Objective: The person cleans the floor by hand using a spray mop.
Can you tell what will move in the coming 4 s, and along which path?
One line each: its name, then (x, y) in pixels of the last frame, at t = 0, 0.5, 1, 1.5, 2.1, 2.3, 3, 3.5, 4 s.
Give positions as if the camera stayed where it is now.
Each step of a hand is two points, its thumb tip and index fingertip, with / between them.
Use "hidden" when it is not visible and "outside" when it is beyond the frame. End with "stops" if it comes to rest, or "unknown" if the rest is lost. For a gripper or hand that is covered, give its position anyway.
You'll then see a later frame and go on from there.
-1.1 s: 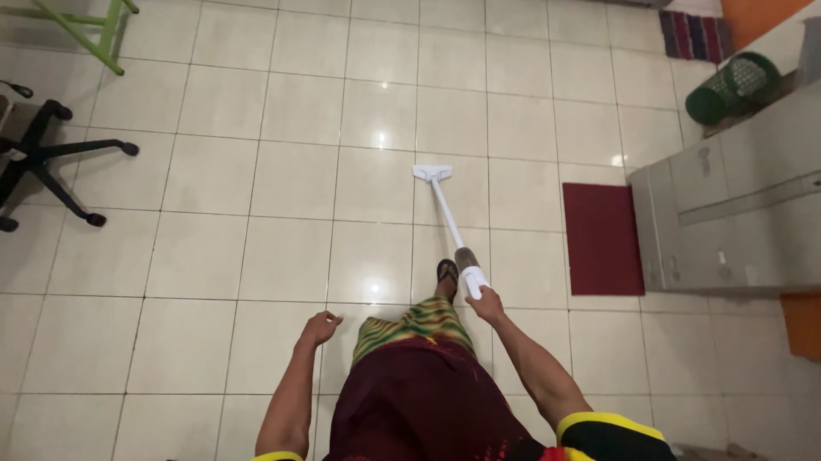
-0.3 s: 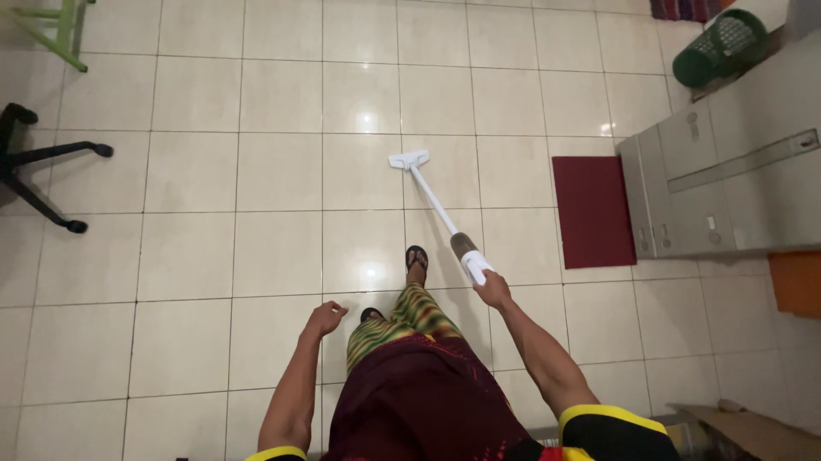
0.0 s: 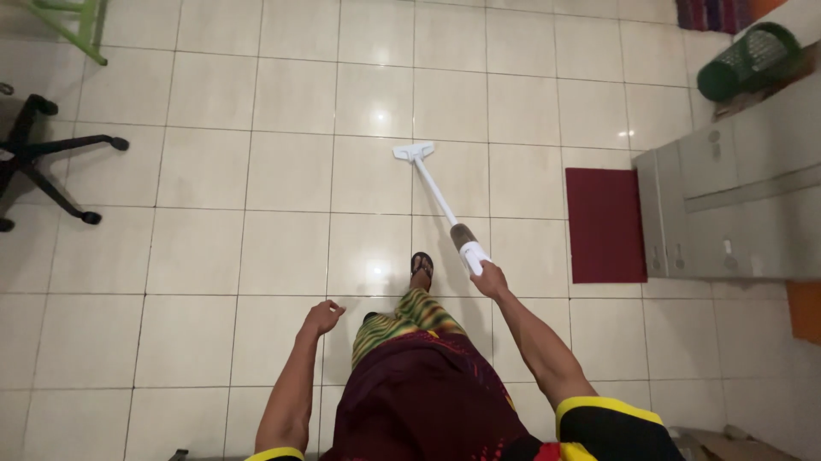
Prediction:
white spray mop: (449, 213) (443, 164) (420, 129) (407, 122) (416, 157) (410, 178) (389, 230) (389, 208) (385, 177)
left hand: (350, 303)/(340, 304) (358, 270)/(346, 271) (336, 275)/(325, 279) (328, 280)/(317, 285) (330, 265)/(320, 263) (322, 271)/(313, 267) (319, 294)/(311, 290) (323, 278)/(315, 275) (320, 258)/(311, 257)
right hand: (468, 272)/(476, 257) (458, 222)/(466, 213) (430, 181)/(440, 173) (416, 172)/(427, 165) (429, 205)/(438, 197) (423, 228)/(433, 219) (405, 285)/(415, 272) (407, 260)/(417, 246) (401, 223)/(410, 216)

